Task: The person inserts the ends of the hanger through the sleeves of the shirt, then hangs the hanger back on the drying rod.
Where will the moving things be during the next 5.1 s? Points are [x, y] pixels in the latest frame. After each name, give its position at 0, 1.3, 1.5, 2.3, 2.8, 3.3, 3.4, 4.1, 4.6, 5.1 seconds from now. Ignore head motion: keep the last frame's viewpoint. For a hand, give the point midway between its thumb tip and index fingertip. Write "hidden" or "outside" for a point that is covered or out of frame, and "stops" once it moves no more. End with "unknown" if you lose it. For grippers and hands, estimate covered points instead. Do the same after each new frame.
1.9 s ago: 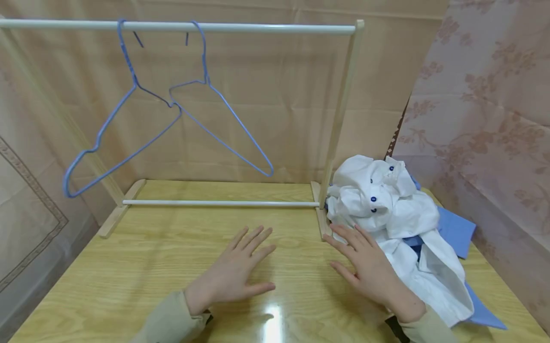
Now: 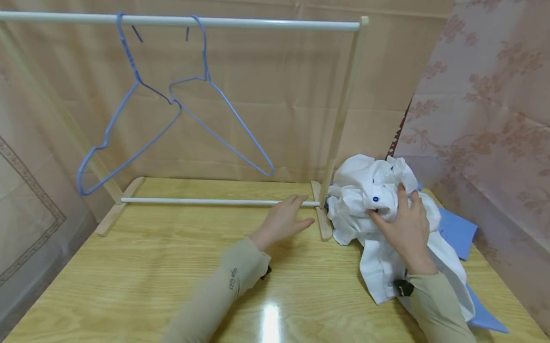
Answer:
white shirt with blue buttons: [387, 219] [388, 217] [386, 218] [378, 222] [368, 227] [366, 227] [367, 228] [361, 229] [356, 236] [348, 243]
left hand: [311, 208] [353, 201] [352, 203] [337, 195] [337, 202] [325, 202] [324, 202] [323, 206] [322, 207] [316, 208]
right hand: [385, 198] [379, 201] [378, 202] [373, 207] [368, 209] [361, 217] [365, 217] [372, 212] [358, 220] [353, 217]

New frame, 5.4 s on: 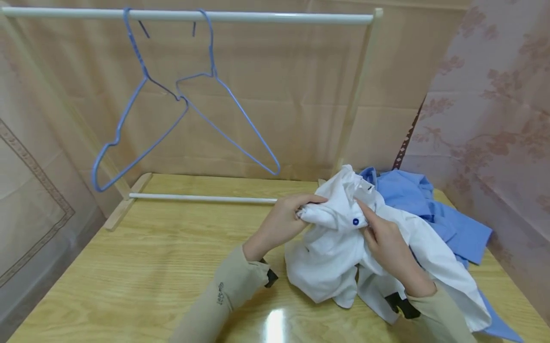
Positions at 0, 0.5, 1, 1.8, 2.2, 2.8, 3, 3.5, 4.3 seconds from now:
white shirt with blue buttons: [354, 245] [347, 252] [338, 254] [329, 268] [326, 272] stops
left hand: [321, 208] [312, 214] [296, 221] [278, 243] [278, 237] [290, 242] [289, 247] [285, 227] [281, 210]
right hand: [359, 210] [348, 210] [335, 216] [310, 238] [300, 251] [293, 268] [293, 267] [297, 261] [303, 259]

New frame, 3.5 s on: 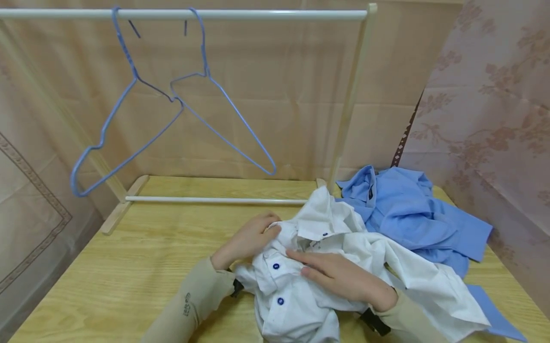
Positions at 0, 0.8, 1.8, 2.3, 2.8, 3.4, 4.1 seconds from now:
left hand: [283, 227] [278, 210] [292, 220] [301, 231] [279, 205] [282, 197] [275, 202]
right hand: [295, 261] [301, 259] [327, 242] [332, 238] [340, 242] stops

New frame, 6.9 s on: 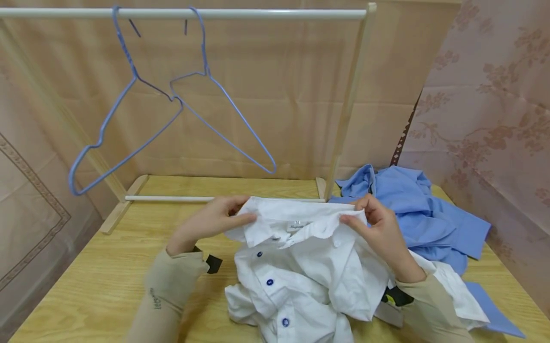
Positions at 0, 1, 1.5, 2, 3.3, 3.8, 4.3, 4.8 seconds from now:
left hand: [256, 216] [251, 188] [248, 186] [246, 191] [257, 195] [257, 202] [235, 163] [204, 80]
right hand: [351, 217] [320, 233] [346, 213] [383, 197] [355, 207] stops

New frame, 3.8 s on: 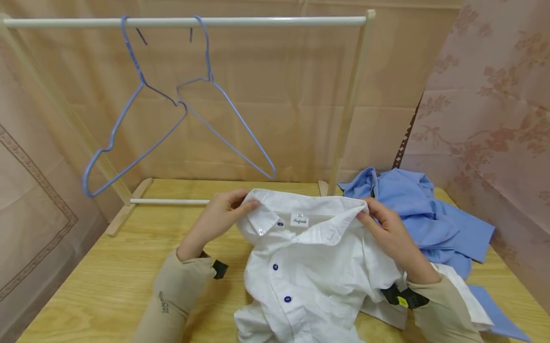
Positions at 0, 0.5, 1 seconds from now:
left hand: [259, 204] [238, 166] [208, 85]

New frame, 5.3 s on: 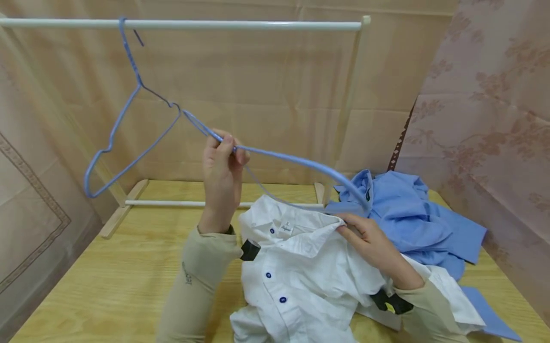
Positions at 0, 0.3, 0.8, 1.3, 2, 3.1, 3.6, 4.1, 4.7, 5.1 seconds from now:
white shirt with blue buttons: [309, 274] [309, 276] [309, 274] [315, 274] [317, 271] [319, 260] [325, 261] [328, 260] [328, 264] [321, 270]
blue wire hanger: [275, 173] [297, 177] [310, 194] [337, 205] [335, 199] [300, 176] [307, 185] [307, 189] [305, 192] [295, 203]
left hand: [233, 141] [253, 146] [271, 153] [294, 161] [292, 162] [258, 164] [269, 177] [268, 180] [267, 182] [276, 186]
right hand: [334, 225] [337, 224] [344, 214] [350, 215] [363, 212] [379, 211] [402, 206] [410, 201] [412, 200] [391, 206]

